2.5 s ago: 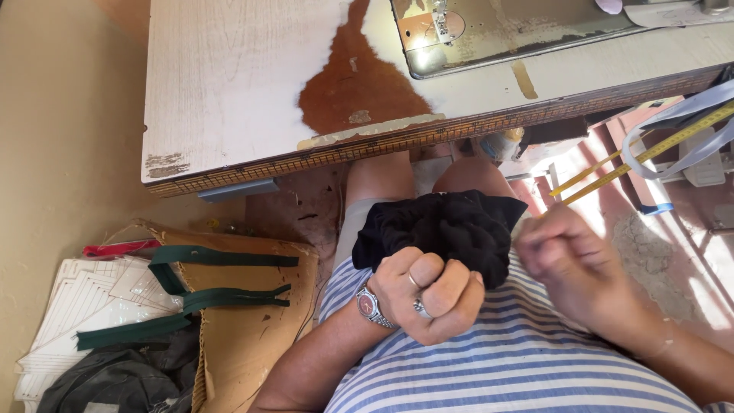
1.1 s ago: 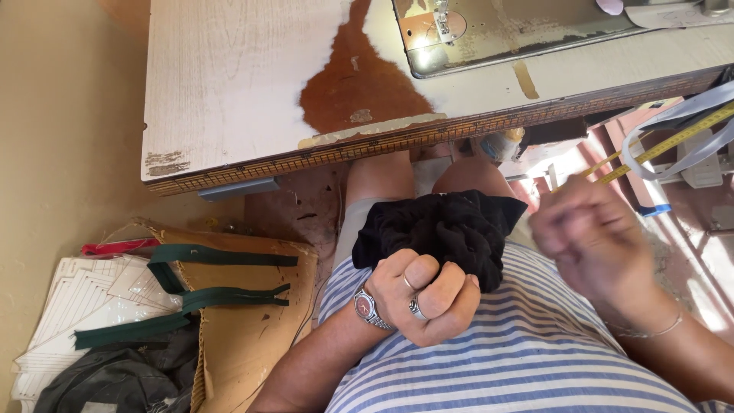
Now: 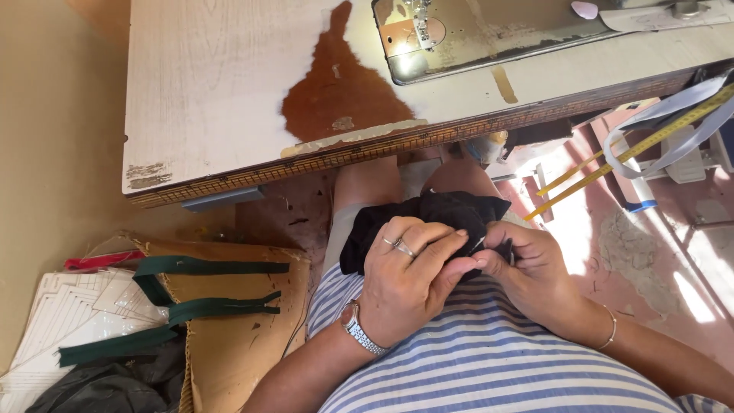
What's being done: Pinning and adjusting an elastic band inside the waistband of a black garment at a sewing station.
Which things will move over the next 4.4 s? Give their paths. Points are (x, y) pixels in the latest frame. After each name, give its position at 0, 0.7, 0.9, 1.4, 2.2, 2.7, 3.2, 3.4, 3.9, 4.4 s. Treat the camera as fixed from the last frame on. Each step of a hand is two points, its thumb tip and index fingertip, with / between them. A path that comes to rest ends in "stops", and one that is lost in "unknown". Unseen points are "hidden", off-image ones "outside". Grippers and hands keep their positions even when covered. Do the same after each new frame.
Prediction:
small metal thread snips: hidden hidden hidden hidden (515, 259) (526, 286) (560, 221) (546, 236) (544, 295) hidden
left hand: (470, 255)/(467, 235) (431, 229)/(436, 228) (444, 246)/(453, 240) (445, 261)/(443, 242) (464, 251)/(459, 263) (464, 250)/(450, 272) (457, 248)/(449, 272) (457, 248)/(452, 269) (466, 257)/(469, 266) (454, 251)/(464, 217)
right hand: (477, 250)/(487, 263) (458, 279)/(470, 291) (458, 282)/(469, 289) (485, 252)/(480, 242) (490, 256)/(483, 235) (490, 258)/(488, 252) (546, 208)/(536, 215) (513, 244)/(509, 228) (497, 267)/(508, 268) (500, 243)/(492, 239)

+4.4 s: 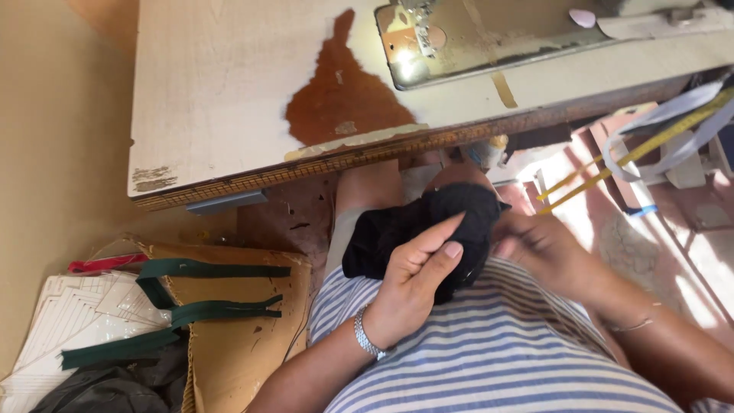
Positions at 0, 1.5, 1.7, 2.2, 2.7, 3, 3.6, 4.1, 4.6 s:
small metal thread snips: hidden hidden hidden (519, 265) (521, 293) (519, 281) (505, 277) (494, 316) (564, 286)
left hand: (454, 248)/(463, 214) (457, 256)/(455, 247) (451, 248)/(446, 239) (473, 289)/(475, 248) (468, 281)/(470, 285) (474, 276)/(470, 285) (481, 282)/(464, 292) (470, 283)/(454, 294) (458, 296)/(469, 299)
right hand: (499, 240)/(491, 236) (471, 272)/(488, 285) (470, 271)/(481, 283) (489, 285)/(491, 261) (503, 273)/(515, 267) (501, 283)/(508, 264) (501, 296)/(495, 260) (486, 282)/(468, 270) (527, 257)/(521, 255)

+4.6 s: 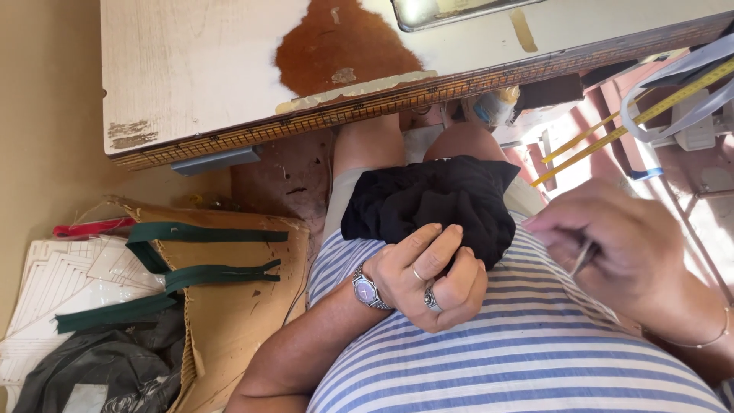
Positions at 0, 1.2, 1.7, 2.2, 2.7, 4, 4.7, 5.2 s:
small metal thread snips: (583, 255) (582, 250) (509, 280) (520, 280) (560, 260) (550, 226) (534, 247) (545, 278)
left hand: (470, 264)/(480, 267) (487, 259)/(481, 270) (490, 265)/(476, 280) (490, 264)/(481, 279) (490, 264)/(483, 277) (472, 262)/(473, 274) (479, 266)/(477, 280) (474, 270)/(475, 279)
right hand: (543, 223)/(538, 221) (556, 207)/(551, 217) (514, 240)/(494, 239) (513, 236)/(504, 242) (513, 286)/(521, 237) (510, 235)/(512, 213) (507, 224)/(518, 226) (498, 257)/(508, 253)

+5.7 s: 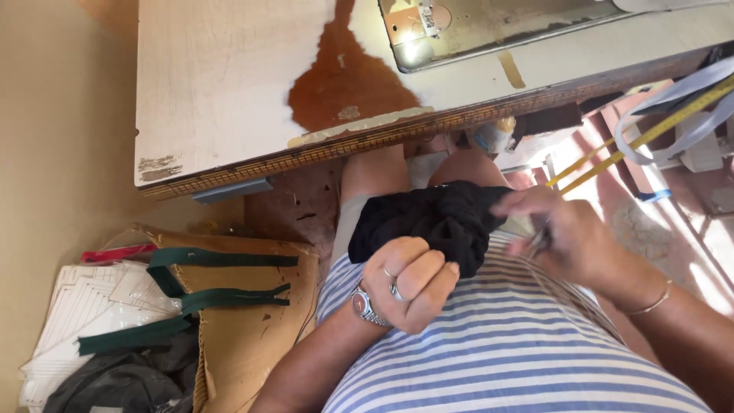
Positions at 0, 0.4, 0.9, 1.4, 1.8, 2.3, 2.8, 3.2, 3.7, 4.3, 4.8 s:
black garment with white elastic waistband: (429, 221) (440, 209) (436, 221) (440, 213) (436, 213) (435, 217) (442, 223) (437, 220) (433, 219) stops
small metal thread snips: (538, 241) (547, 187) hidden hidden hidden hidden (500, 250) (493, 259) (515, 242) (491, 262) (552, 264)
left hand: (439, 258)/(449, 258) (462, 241)/(467, 227) (462, 234)/(463, 184) (478, 237)/(477, 198) (453, 235)/(459, 224) (457, 237)/(466, 234) (422, 208)/(428, 206) (444, 227)/(447, 247) (420, 236)/(434, 259) (427, 233)/(439, 260) (421, 234)/(439, 266)
right hand: (511, 230)/(514, 211) (503, 180)/(507, 164) (497, 216)/(492, 228) (490, 231)/(490, 235) (474, 236)/(474, 242) (480, 239)/(482, 239) (467, 258)/(475, 251) (466, 273)/(474, 256) (475, 258)/(493, 229) (474, 241)/(464, 246) (503, 250)/(512, 252)

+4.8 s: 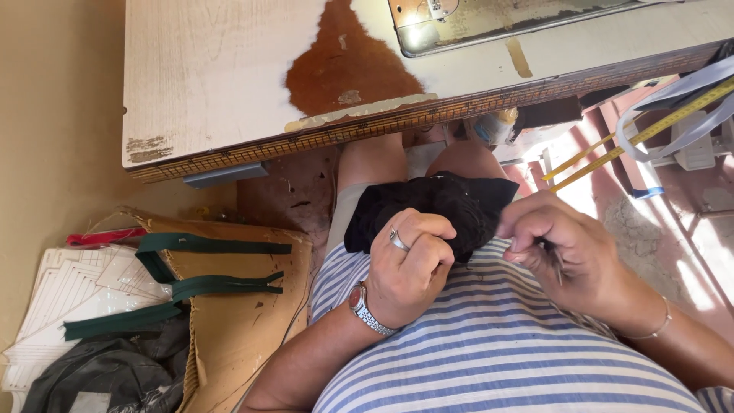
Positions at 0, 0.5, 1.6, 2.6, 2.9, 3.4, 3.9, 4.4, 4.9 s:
small metal thread snips: (555, 262) hidden (489, 197) (549, 242) (523, 235) (540, 241) (525, 259) (510, 238) hidden
left hand: (423, 227)/(440, 261) (415, 237)/(421, 262) (442, 238)/(436, 228) (474, 266)/(454, 275) (472, 264)/(465, 272) (473, 273)/(479, 273) (471, 268)/(468, 270) (434, 215)/(456, 204) (454, 219)/(476, 197)
right hand: (505, 246)/(515, 248) (521, 183)/(520, 174) (474, 211)/(450, 191) (500, 267)/(512, 228) (510, 255)/(503, 220) (497, 254)/(493, 222) (498, 250)/(491, 259) (484, 227)/(473, 222) (493, 222)/(482, 222)

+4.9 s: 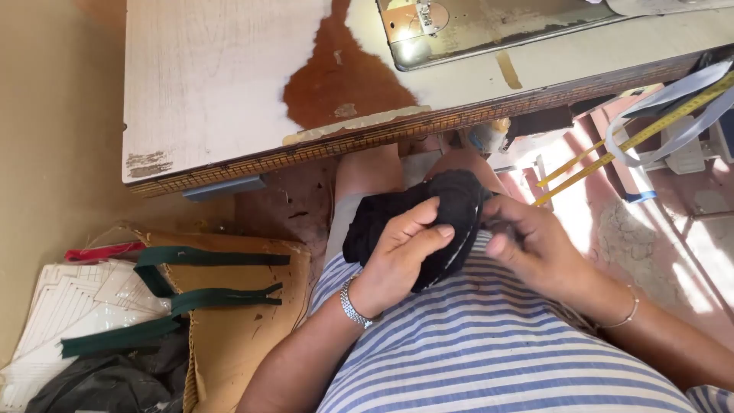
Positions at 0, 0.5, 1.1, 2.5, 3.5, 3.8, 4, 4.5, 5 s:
black garment with white elastic waistband: (422, 227) (430, 223) (443, 232) (442, 225) (446, 219) (445, 220) (444, 220) (464, 222) (506, 164)
small metal thread snips: hidden hidden hidden hidden (531, 228) (578, 201) (613, 182) (715, 125) outside
left hand: (449, 230)/(470, 208) (461, 234)/(464, 218) (424, 208)/(428, 208) (403, 211)/(406, 239) (400, 206)/(412, 215) (423, 204)/(424, 209) (436, 200)/(440, 216) (450, 207)/(463, 199) (338, 142)/(360, 131)
right hand: (487, 232)/(477, 232) (482, 234)/(477, 248) (467, 252)/(477, 274) (492, 245)/(501, 260) (483, 247)/(499, 226) (472, 191)/(463, 190) (471, 211)/(465, 186) (505, 188)/(466, 167) outside/(710, 78)

